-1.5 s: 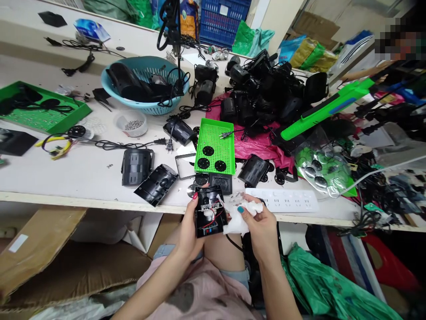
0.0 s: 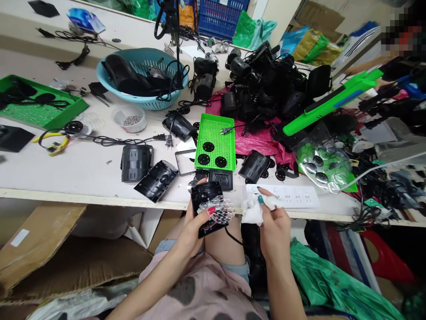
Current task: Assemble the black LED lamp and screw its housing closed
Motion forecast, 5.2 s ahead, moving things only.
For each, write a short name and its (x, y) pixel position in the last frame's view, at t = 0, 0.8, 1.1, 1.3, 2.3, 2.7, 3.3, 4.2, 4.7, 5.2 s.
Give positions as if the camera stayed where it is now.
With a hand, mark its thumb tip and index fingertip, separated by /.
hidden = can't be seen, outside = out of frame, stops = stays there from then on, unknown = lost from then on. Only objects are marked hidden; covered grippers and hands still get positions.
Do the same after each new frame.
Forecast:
black LED lamp body with cord: (208, 206) (215, 206) (211, 207) (212, 207) (223, 220) (224, 218) (223, 217) (227, 223) (229, 231) (219, 218)
white wiping tissue: (254, 210) (245, 218) (255, 223) (245, 233) (232, 195) (232, 192) (231, 192) (252, 189) (258, 180) (263, 173)
clear faceted round lens: (220, 211) (226, 223) (223, 215) (222, 217) hidden hidden hidden hidden hidden hidden
left hand: (214, 207)/(203, 182) (225, 218)/(214, 186) (217, 213)/(205, 184) (221, 213)/(207, 185) (231, 215)/(228, 204) (233, 213)/(228, 199) (231, 211)/(227, 195) (238, 220)/(235, 205) (241, 226)/(239, 213) (225, 211)/(224, 203)
right hand: (257, 201)/(259, 190) (242, 202)/(242, 202) (255, 201)/(253, 197) (240, 209)/(237, 207) (240, 200)/(234, 199) (243, 198)/(233, 198) (239, 198)/(234, 198) (255, 174)/(240, 173) (223, 191)/(226, 205) (256, 159)/(254, 172)

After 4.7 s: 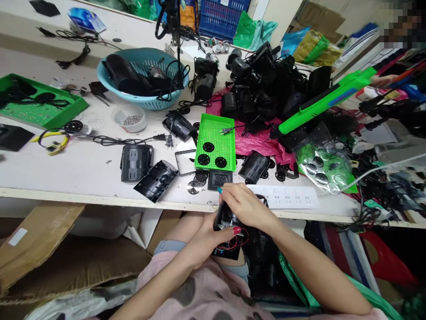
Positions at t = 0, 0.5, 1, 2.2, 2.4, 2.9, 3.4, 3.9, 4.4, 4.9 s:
black LED lamp body with cord: (229, 231) (219, 219) (214, 211) (217, 211) (217, 212) (214, 214) (202, 198) (203, 198) (201, 199) (207, 206)
black curved housing cover: (254, 167) (254, 167) (250, 165) (214, 214) (215, 214) (211, 217) (203, 198) (205, 199) (204, 199) (211, 206)
white wiping tissue: (258, 181) (264, 173) (261, 167) (236, 210) (235, 210) (231, 215) (237, 226) (234, 231) (233, 228) (238, 198)
left hand: (241, 227)/(239, 213) (225, 211)/(224, 203) (210, 197)/(219, 198) (210, 197)/(218, 191) (220, 205)/(215, 189) (221, 207)/(213, 192) (196, 191)/(205, 188) (199, 192)/(206, 189) (202, 194)/(205, 190) (210, 206)/(203, 190)
right hand: (223, 191)/(226, 205) (256, 159)/(254, 173) (247, 177)/(258, 151) (230, 237)/(218, 186) (227, 237)/(216, 188) (220, 243)/(213, 190) (230, 220)/(226, 216) (228, 222)/(223, 224) (228, 220)/(223, 226) unknown

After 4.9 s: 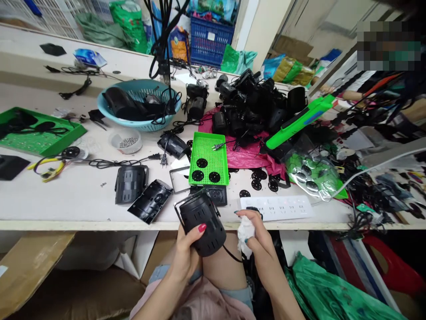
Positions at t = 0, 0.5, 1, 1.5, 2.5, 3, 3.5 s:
black LED lamp body with cord: (202, 224) (199, 222) (203, 211) (201, 210) (206, 233) (211, 243) (215, 247)
black curved housing cover: (204, 225) (200, 223) (203, 211) (202, 210) (208, 236) (213, 245) (216, 250)
white wiping tissue: (233, 214) (235, 185) stops
green electric screwdriver: (300, 123) (300, 123) (300, 123) (300, 123) (317, 216) (309, 253) (321, 277)
left hand: (204, 225)/(199, 207) (197, 219)/(200, 212) (200, 207)/(203, 201) (202, 206)/(204, 204) (206, 226)/(207, 216) (216, 238)/(213, 225) (220, 240)/(220, 229)

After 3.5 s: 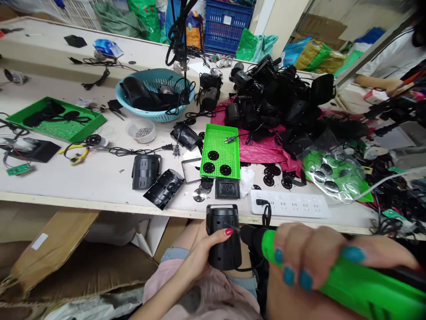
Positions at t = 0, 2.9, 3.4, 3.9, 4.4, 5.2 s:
black LED lamp body with cord: (224, 237) (198, 225) (204, 215) (215, 226) (214, 225) (198, 273)
black curved housing cover: (224, 240) (199, 226) (204, 216) (216, 227) (214, 226) (197, 269)
green electric screwdriver: (346, 279) hidden hidden (347, 170) (302, 144) (302, 144)
left hand: (229, 231)/(229, 221) (203, 237)/(210, 215) (217, 234)/(220, 214) (214, 214)/(205, 198) (210, 201)/(204, 189) (183, 261)/(195, 263)

